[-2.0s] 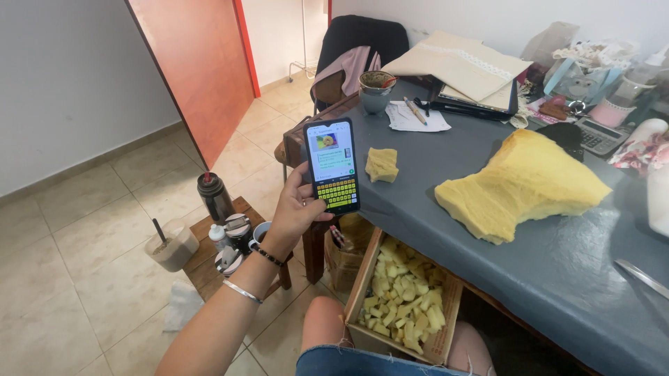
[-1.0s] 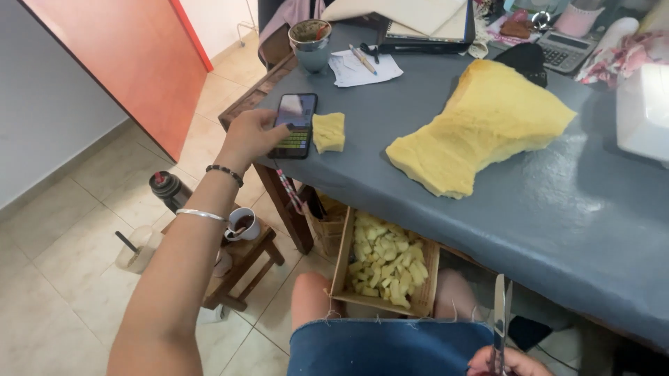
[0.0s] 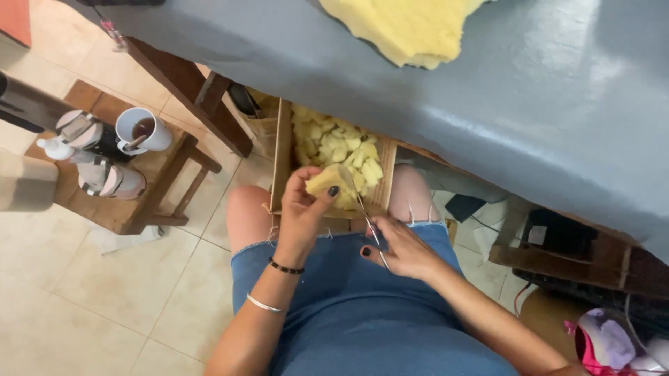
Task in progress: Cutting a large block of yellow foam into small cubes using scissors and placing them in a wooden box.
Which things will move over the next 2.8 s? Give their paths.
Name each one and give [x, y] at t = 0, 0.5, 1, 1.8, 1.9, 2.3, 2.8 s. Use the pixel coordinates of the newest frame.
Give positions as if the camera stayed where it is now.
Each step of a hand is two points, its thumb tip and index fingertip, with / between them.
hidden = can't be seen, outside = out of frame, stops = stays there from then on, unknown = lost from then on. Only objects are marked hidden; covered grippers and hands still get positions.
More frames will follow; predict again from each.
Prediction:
metal scissors: [369, 220] [357, 219] [350, 215] [355, 220] [358, 220] [384, 220] [363, 219]
small yellow foam piece: [330, 183] [324, 190] [333, 200] [329, 205] [331, 206] [314, 189] [311, 194]
left hand: [334, 189]/[320, 170] [324, 193]/[315, 176] [330, 207]/[325, 197] [331, 211]/[333, 181] [335, 212]/[336, 182] [317, 190]/[311, 166] [324, 198]/[316, 172]
right hand: [361, 254]/[368, 232] [349, 241]/[367, 238] [344, 242]/[359, 237] [378, 234]/[374, 256] [390, 226]/[377, 258] [382, 258]/[379, 240] [358, 245]/[370, 239]

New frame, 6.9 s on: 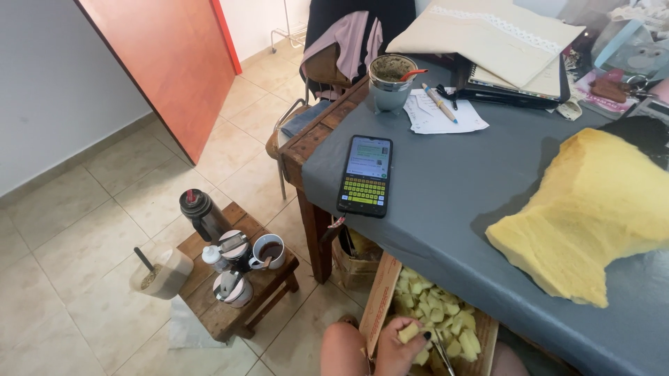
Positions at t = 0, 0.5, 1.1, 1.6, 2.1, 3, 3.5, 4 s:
metal scissors: hidden hidden [459, 346] [454, 342] [441, 362] outside [455, 375] outside
small yellow foam piece: [410, 333] [410, 340] [431, 341] [427, 341] [416, 333] [427, 349] [422, 346] [428, 355]
left hand: [428, 332]/[422, 326] [426, 340]/[417, 332] [438, 338]/[411, 326] [430, 346]/[425, 324] [424, 341]/[419, 326] [435, 366]/[420, 341] [424, 363]/[414, 338] [428, 366]/[421, 348]

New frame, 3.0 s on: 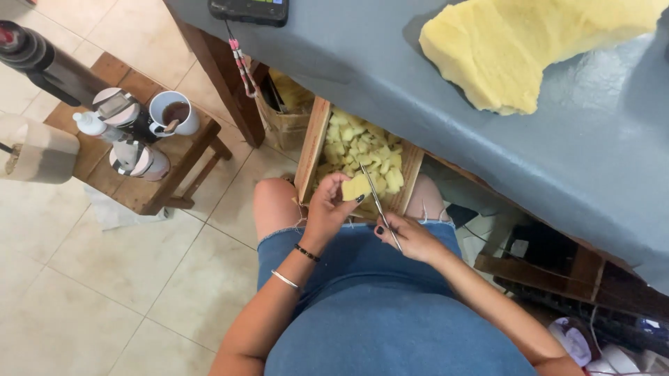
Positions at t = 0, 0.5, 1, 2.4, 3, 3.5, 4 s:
metal scissors: [379, 207] [382, 205] [377, 209] [380, 217] [387, 213] [379, 212] [384, 224]
left hand: [363, 200]/[350, 181] [353, 200]/[344, 179] [357, 202]/[351, 186] [354, 200]/[352, 186] [348, 189]/[345, 180] [354, 192]/[349, 183] [365, 202]/[357, 195]
right hand: [375, 226]/[381, 231] [379, 225]/[389, 238] [370, 231]/[379, 241] [375, 242]/[385, 238] [383, 235]/[393, 237] [372, 233]/[386, 240] [372, 237]/[388, 228]

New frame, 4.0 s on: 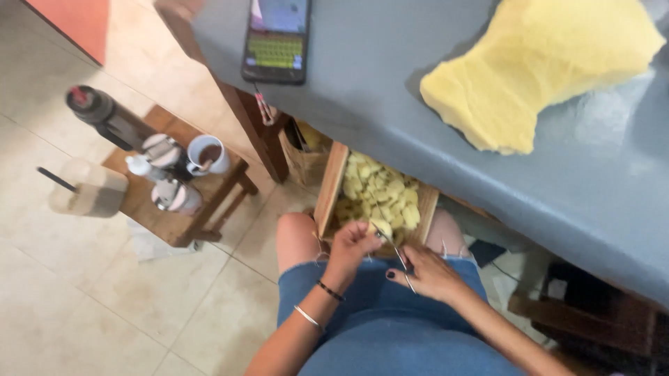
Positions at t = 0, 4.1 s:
black smartphone with beaded strap: [278, 31] [283, 52]
left hand: [382, 239]/[374, 233] [320, 109]/[238, 87]

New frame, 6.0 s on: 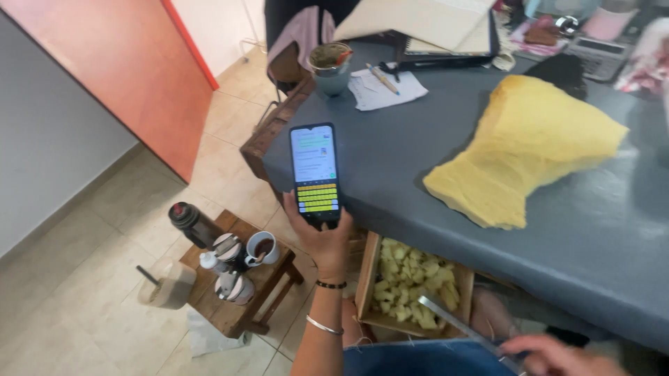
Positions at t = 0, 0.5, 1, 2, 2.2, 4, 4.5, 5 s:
black smartphone with beaded strap: [316, 173] [398, 219] [402, 301] [396, 318] [400, 318] hidden hidden outside
wooden box of foam cubes: [415, 288] [415, 288] [415, 288] [415, 288] [415, 288] [468, 314] [434, 287] [420, 289]
left hand: [343, 211]/[283, 197] [412, 273]/[349, 241] [398, 346]/[386, 305] [395, 370]/[388, 314] [396, 373]/[390, 316] unknown

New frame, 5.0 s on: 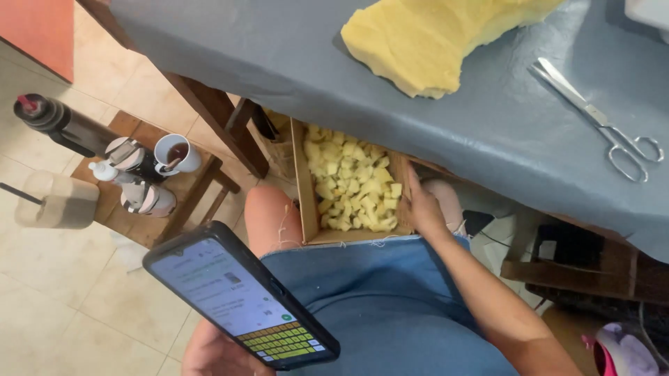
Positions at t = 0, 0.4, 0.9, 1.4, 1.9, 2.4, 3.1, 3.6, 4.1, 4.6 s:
black smartphone with beaded strap: [243, 300] [253, 279] [291, 232] [322, 193] [328, 179] [304, 141] [308, 142] [306, 157] [303, 169] [303, 178]
wooden box of foam cubes: [352, 185] [392, 182] stops
left hand: [222, 353]/[234, 288] [262, 316]/[258, 275] unknown
right hand: [404, 199]/[409, 162] [393, 178]/[384, 161] [352, 201]/[334, 176] [639, 176]/[620, 134] [504, 60]/outside [375, 226]/[394, 171] [373, 222]/[391, 185] [360, 227]/[359, 206] [357, 241]/[360, 219] [359, 250]/[369, 223]

